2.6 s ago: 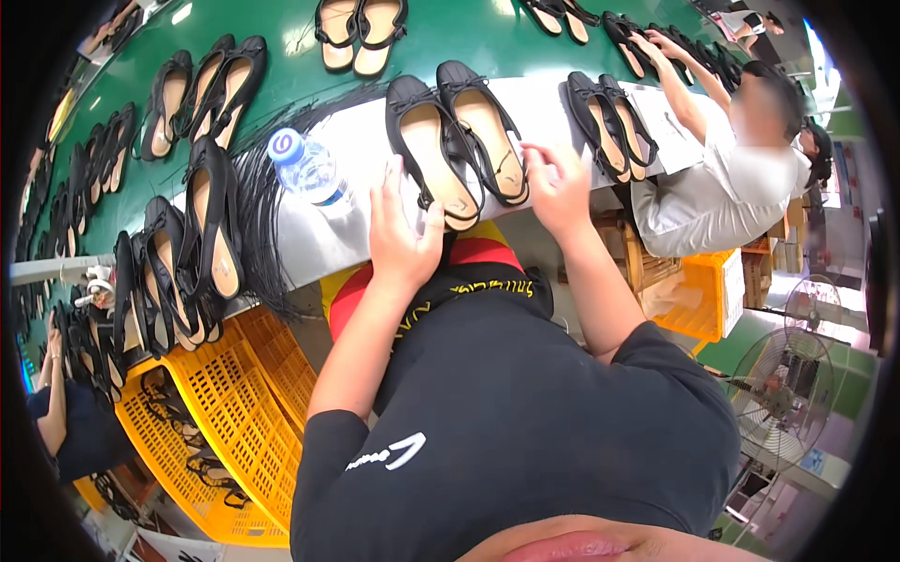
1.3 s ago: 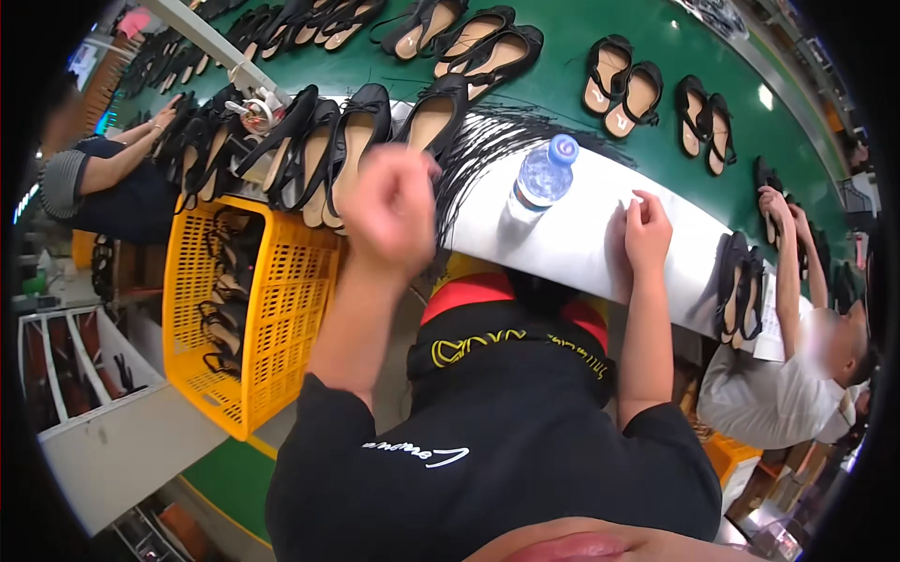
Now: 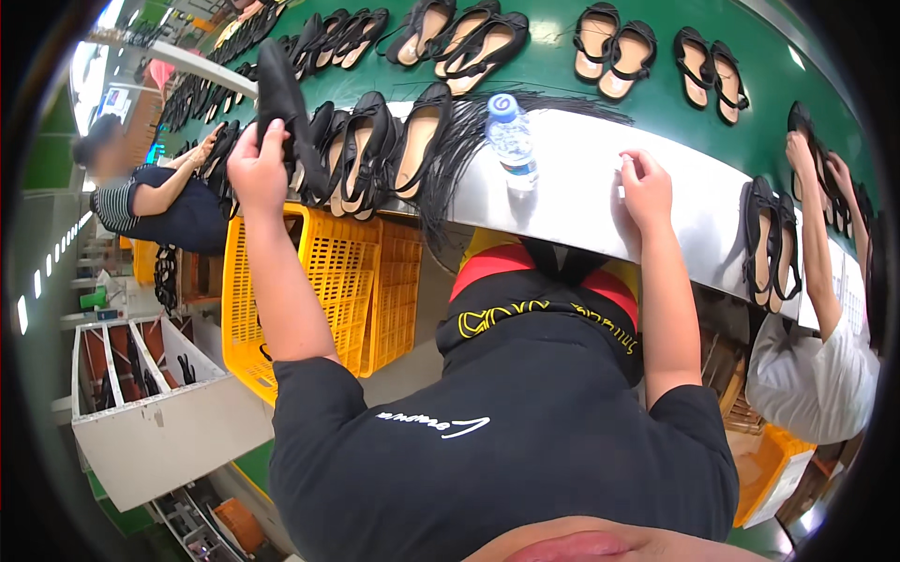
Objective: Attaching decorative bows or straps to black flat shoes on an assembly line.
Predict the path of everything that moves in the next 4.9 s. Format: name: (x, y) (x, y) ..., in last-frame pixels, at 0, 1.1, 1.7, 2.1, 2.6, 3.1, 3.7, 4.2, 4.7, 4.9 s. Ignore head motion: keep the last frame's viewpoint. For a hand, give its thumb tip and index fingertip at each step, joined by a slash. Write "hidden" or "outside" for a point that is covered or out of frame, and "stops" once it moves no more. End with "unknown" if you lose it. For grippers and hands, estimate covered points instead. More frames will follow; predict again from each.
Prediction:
black slingback flat shoe with bow: (281, 101) hidden hidden (309, 142) (302, 121) (587, 169) (623, 149) stops
black slingback flat shoe with bow: (312, 152) (287, 150) (255, 163) (336, 136) (333, 145) (596, 298) (667, 193) (655, 201) stops
left hand: (276, 122)/(283, 131) (297, 181)/(295, 159) (265, 192)/(264, 170) (344, 153)/(338, 149) (300, 149)/(296, 144) (478, 236)/(495, 221) (642, 204)/(639, 188) (433, 235)/(434, 225) (445, 221)/(444, 209) (461, 213)/(458, 200)
right hand: (625, 160)/(622, 157) (474, 191)/(468, 175) (471, 193)/(467, 188) (468, 194)/(465, 189) (463, 193)/(462, 189) (547, 265)/(556, 236) (573, 296)/(569, 288) (461, 233)/(455, 227) (458, 218)/(456, 208) (473, 208)/(468, 197)

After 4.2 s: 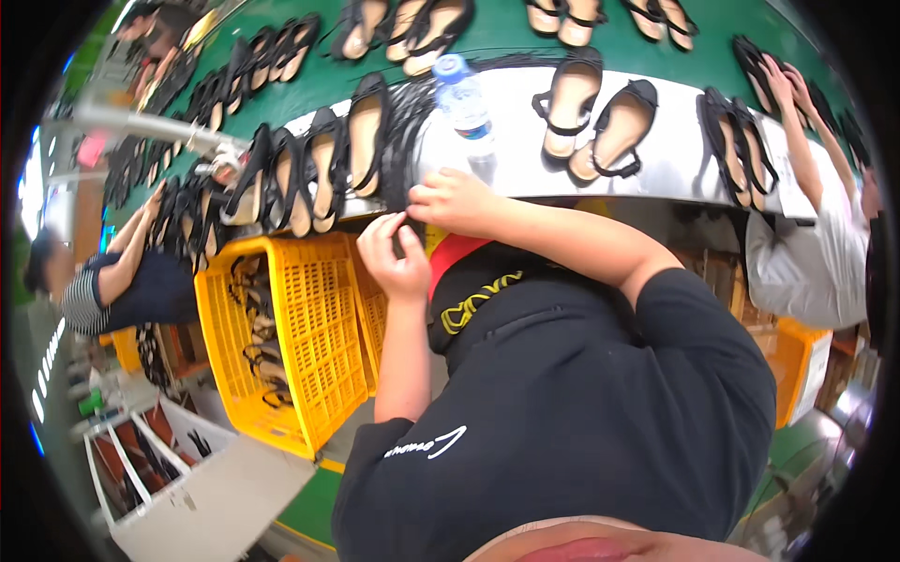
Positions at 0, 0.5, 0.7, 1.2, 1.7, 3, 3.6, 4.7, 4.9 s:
thin black cord: hidden hidden (426, 185) (443, 169) (533, 222) hidden (601, 113) stops
left hand: (403, 226)/(401, 215) (409, 209)/(405, 198) (424, 196)/(417, 184) (433, 188)/(429, 184) (436, 180)/(432, 171) (579, 111)/(584, 98) (587, 114)/(597, 107) stops
right hand: (429, 217)/(422, 213) (424, 201)/(419, 191) (435, 186)/(428, 177) (460, 172)/(454, 166) (678, 249)/(670, 251) (606, 121)/(605, 119) (612, 120)/(613, 118) (601, 118)/(600, 117) (604, 117)/(601, 116)

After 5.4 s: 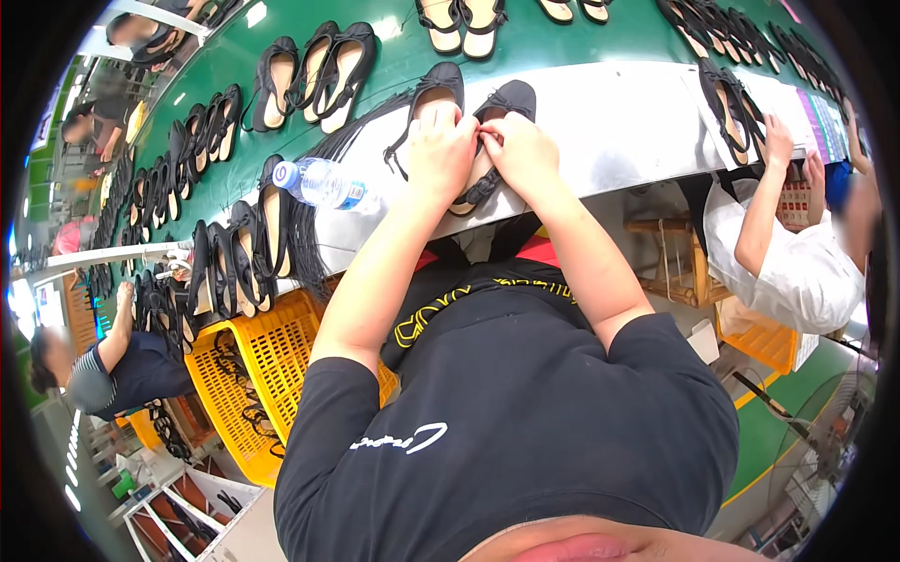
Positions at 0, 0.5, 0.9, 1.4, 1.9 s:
thin black cord: (480, 129) (481, 127) (478, 129) (475, 132) (556, 170)
left hand: (473, 134)/(471, 129) (472, 134)/(471, 129) (467, 137)/(469, 128) (467, 138)/(466, 131) (406, 178)/(400, 171)
right hand: (486, 134)/(486, 130) (490, 129)/(494, 126) (489, 132)/(493, 132) (481, 136)/(484, 133) (607, 199)/(608, 209)

